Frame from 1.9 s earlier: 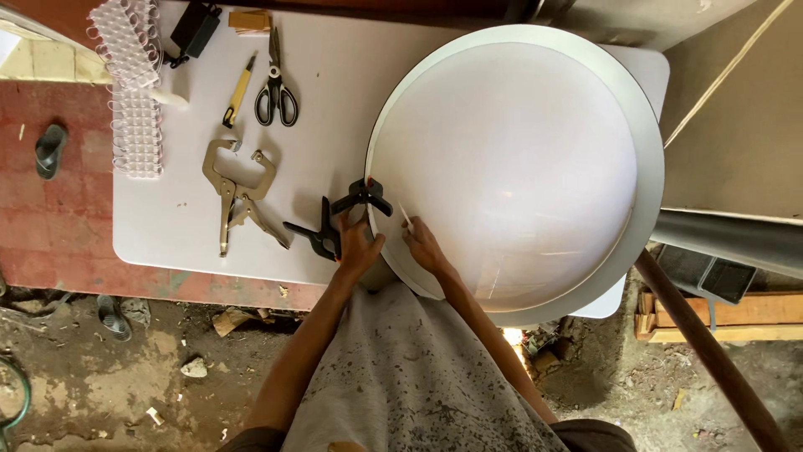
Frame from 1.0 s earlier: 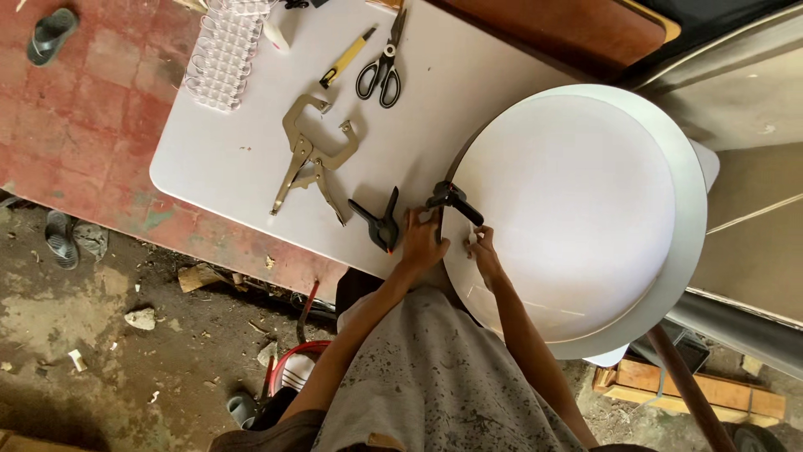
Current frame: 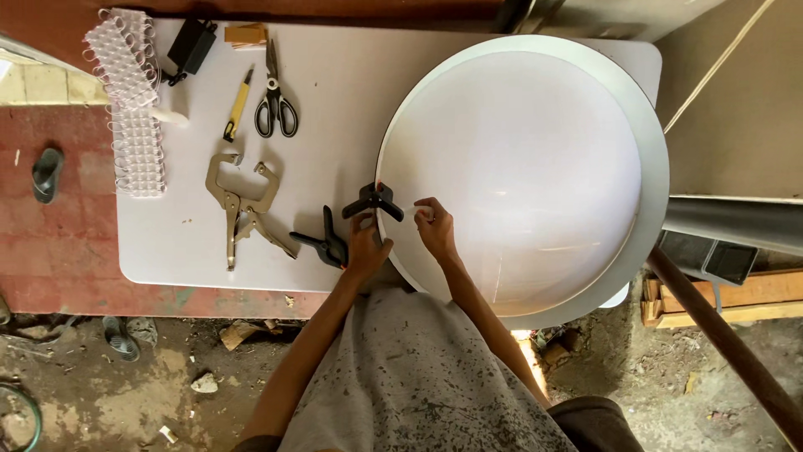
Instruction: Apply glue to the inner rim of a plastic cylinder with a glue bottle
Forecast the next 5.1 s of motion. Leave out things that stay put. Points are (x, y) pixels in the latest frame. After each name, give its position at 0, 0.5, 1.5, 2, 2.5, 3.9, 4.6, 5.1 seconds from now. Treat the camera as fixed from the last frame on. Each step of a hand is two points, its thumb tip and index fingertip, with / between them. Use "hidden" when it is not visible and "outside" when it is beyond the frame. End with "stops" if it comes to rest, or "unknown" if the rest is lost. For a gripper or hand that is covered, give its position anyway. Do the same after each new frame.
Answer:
small white glue bottle: (423, 211) (410, 204) (447, 212) (453, 255) (449, 262) (413, 210) (389, 220) (388, 220)
right hand: (419, 216)/(415, 207) (410, 206)/(410, 198) (440, 211)/(446, 202) (450, 263)/(452, 247) (448, 266)/(447, 257) (412, 218)/(407, 204) (378, 216)/(385, 218) (376, 218)/(388, 221)

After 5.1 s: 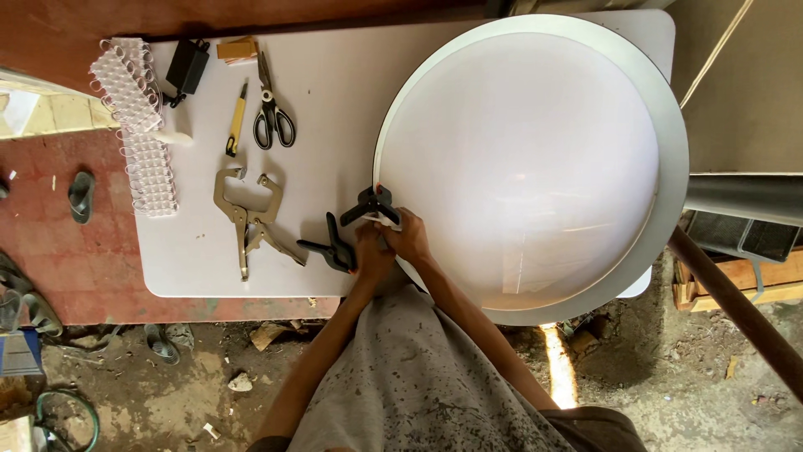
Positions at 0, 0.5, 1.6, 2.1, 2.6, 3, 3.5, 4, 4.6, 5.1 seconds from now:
large white plastic cylinder: (531, 168) (532, 167) (534, 171) (535, 171) (536, 171) (536, 171) (535, 170) (532, 172) (516, 171) (496, 179)
small white glue bottle: (388, 222) (401, 228) (417, 216) (412, 215) (407, 214) (405, 214) (417, 221) (517, 230) (469, 245) (432, 254)
left hand: (393, 242)/(390, 229) (393, 234)/(389, 219) (389, 240)/(380, 212) stops
right hand: (375, 222)/(388, 223) (389, 228)/(399, 227) (414, 223)/(415, 217) (409, 222)/(409, 210) (408, 221)/(406, 209) (407, 222)/(405, 210) (413, 229)/(414, 217) (518, 236)/(521, 227) (458, 247)/(460, 240) (422, 251)/(424, 255)

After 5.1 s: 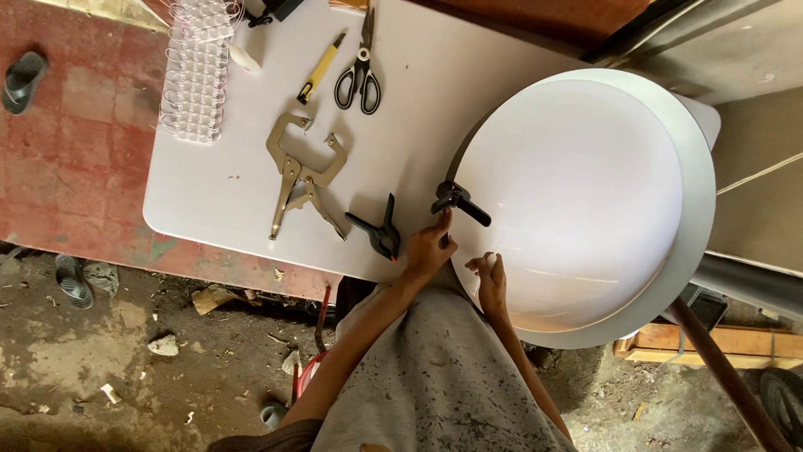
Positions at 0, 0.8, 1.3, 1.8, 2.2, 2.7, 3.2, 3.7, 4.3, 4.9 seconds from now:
large white plastic cylinder: (578, 208) (577, 216) (585, 229) (587, 227) (589, 227) (595, 226) (598, 225) (600, 226) (600, 228) (590, 226)
small white glue bottle: (489, 261) (473, 271) (470, 268) (468, 269) (468, 268) (476, 237) (463, 228) (508, 263) (514, 267) (481, 251)
left hand: (450, 237)/(453, 207) (450, 240)/(455, 209) (454, 238)/(460, 207) (453, 237)/(459, 205) (453, 236)/(462, 205) (447, 239)/(456, 209) (449, 237)/(458, 208) (454, 234)/(453, 206) (466, 245)/(459, 214) (442, 237)/(441, 227)
right hand: (482, 256)/(479, 260) (448, 279)/(465, 271) (453, 276)/(465, 268) (451, 276)/(463, 270) (450, 276)/(461, 268) (458, 237)/(468, 230) (457, 236)/(464, 226) (496, 265)/(500, 267) (500, 267)/(499, 262) (463, 249)/(471, 249)

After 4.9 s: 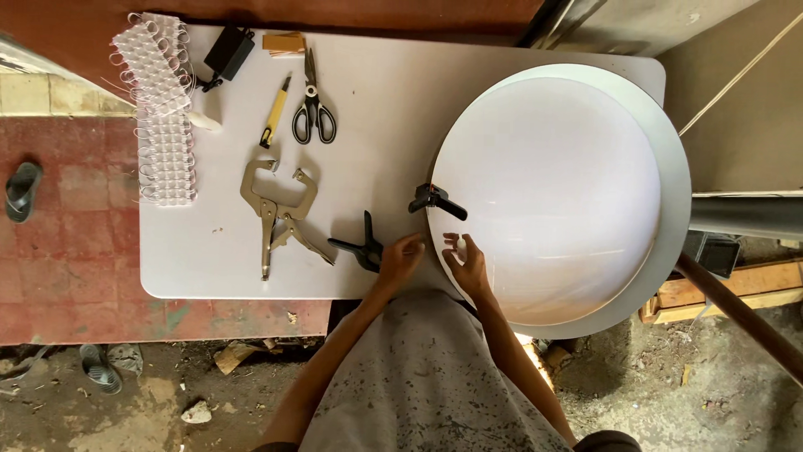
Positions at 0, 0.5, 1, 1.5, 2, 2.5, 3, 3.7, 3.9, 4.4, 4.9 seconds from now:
small white glue bottle: (460, 247) (446, 246) (443, 247) (442, 248) (447, 246) (466, 235) (458, 222) (453, 216) stops
left hand: (424, 244)/(422, 234) (435, 234)/(428, 217) (434, 234)/(428, 227) (436, 235)/(427, 230) (430, 226)/(417, 232) stops
right hand: (443, 249)/(451, 247) (430, 255)/(440, 248) (429, 255)/(434, 249) (435, 262)/(442, 251) (438, 265)/(445, 248) (466, 241)/(466, 231) (460, 230)/(457, 219) (455, 220)/(450, 211) stops

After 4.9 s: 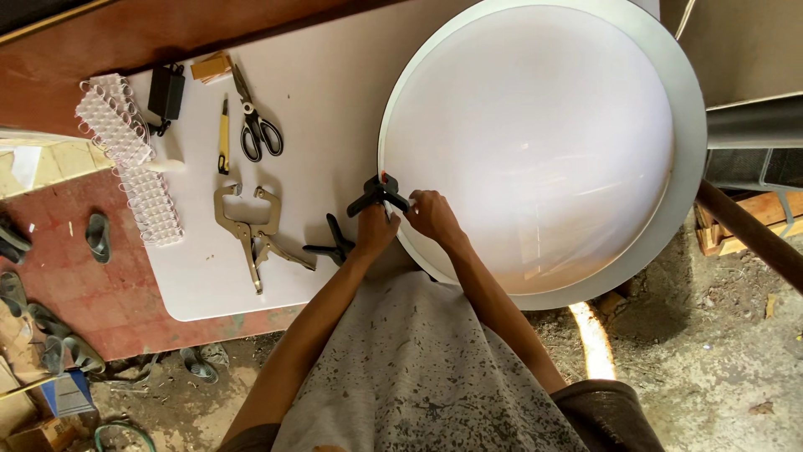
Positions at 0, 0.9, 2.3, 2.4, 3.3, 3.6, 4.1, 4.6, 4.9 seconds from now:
small white glue bottle: (412, 205) (401, 231) (408, 237) stops
left hand: (396, 213)/(385, 223) (400, 216)/(385, 226) (387, 205)/(384, 206) stops
right hand: (411, 210)/(409, 204) (395, 238)/(397, 230) (392, 238)/(401, 238) stops

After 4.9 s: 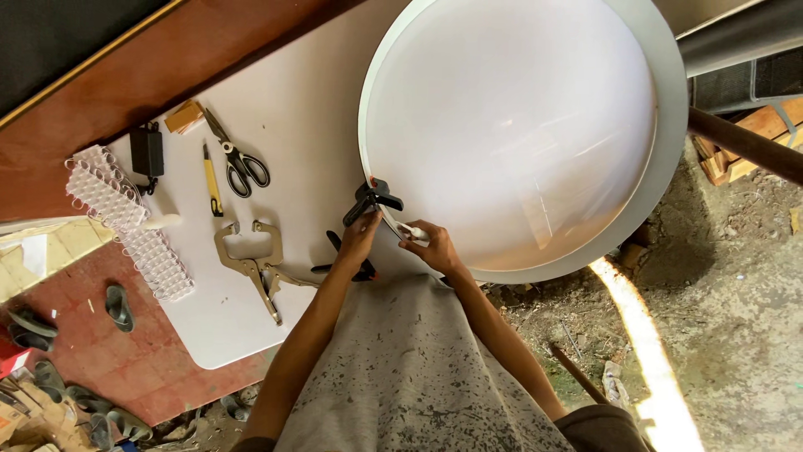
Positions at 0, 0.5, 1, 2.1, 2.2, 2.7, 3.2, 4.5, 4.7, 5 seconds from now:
large white plastic cylinder: (523, 124) (522, 124) (521, 126) (517, 123) (519, 126) (497, 114) (449, 112) (421, 124) stops
small white glue bottle: (417, 234) (448, 215) (456, 222) (420, 232) (430, 242) (470, 253) (490, 256) (504, 245) (485, 252) (447, 266)
black spring clamp: (373, 195) (373, 195) (373, 195) (375, 193) (376, 195) (391, 214) (396, 242) (400, 258) stops
left hand: (384, 210)/(384, 213) (399, 222)/(384, 211) (401, 239)/(384, 220) (344, 182)/(351, 143) (353, 178)/(380, 158) (365, 226)/(371, 205) (388, 265)/(380, 233) (396, 281)/(382, 252) (405, 277)/(361, 261) (426, 286)/(418, 280)
right hand: (396, 244)/(407, 240) (429, 222)/(435, 221) (436, 227)/(444, 228) (400, 247)/(415, 231) (416, 255)/(427, 238) (466, 255)/(461, 249) (482, 254)/(482, 251) (498, 250)/(497, 243) (478, 263)/(475, 251) (441, 275)/(444, 260)

